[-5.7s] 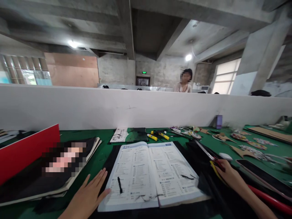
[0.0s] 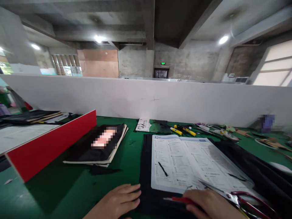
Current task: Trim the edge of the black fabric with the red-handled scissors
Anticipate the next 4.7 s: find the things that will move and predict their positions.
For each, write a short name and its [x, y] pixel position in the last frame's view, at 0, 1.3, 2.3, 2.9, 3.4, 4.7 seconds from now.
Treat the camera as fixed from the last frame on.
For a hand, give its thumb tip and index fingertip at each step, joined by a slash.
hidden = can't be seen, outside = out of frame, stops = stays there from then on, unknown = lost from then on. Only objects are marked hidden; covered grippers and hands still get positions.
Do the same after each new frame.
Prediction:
red utility knife: [183, 200] [158, 205] [162, 205] [165, 207] [169, 207] [180, 208]
left hand: outside/[144, 203] outside/[141, 208] outside/[144, 212] outside/[142, 213] stops
right hand: [186, 206]/[182, 210] [169, 211]/[164, 210] [170, 215]/[157, 201] [176, 216]/[153, 203] [176, 215]/[154, 203] [192, 214]/[166, 204]

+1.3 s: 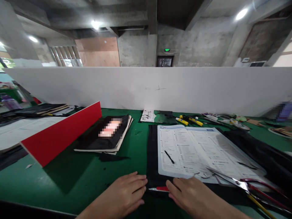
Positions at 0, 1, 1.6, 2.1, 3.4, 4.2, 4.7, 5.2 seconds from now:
red utility knife: [167, 189] [169, 190] [173, 192] [176, 192] [187, 193] [186, 188] [186, 190] [187, 191]
right hand: [175, 193]/[171, 193] [176, 197]/[164, 185] [183, 198]/[160, 187] [183, 197]/[161, 187] [199, 197]/[173, 188] [188, 196]/[170, 185] [194, 193]/[171, 186] [196, 193]/[173, 186]

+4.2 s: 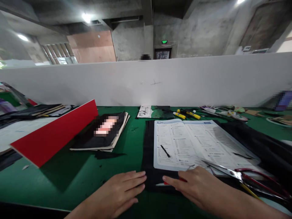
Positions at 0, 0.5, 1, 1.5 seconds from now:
red utility knife: [180, 181] [180, 183] [181, 184] [189, 184]
right hand: [182, 188]/[164, 180] [188, 186]/[164, 180] [190, 186]/[167, 180] [199, 186]/[175, 180]

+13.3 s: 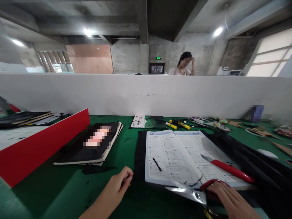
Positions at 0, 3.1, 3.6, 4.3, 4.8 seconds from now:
scissors with red and yellow handles: [200, 196] hidden hidden [183, 203] [193, 202]
left hand: [131, 175]/[132, 181] [137, 203]/[146, 193] [137, 191]/[143, 195] [137, 188]/[143, 191] [137, 187]/[142, 191]

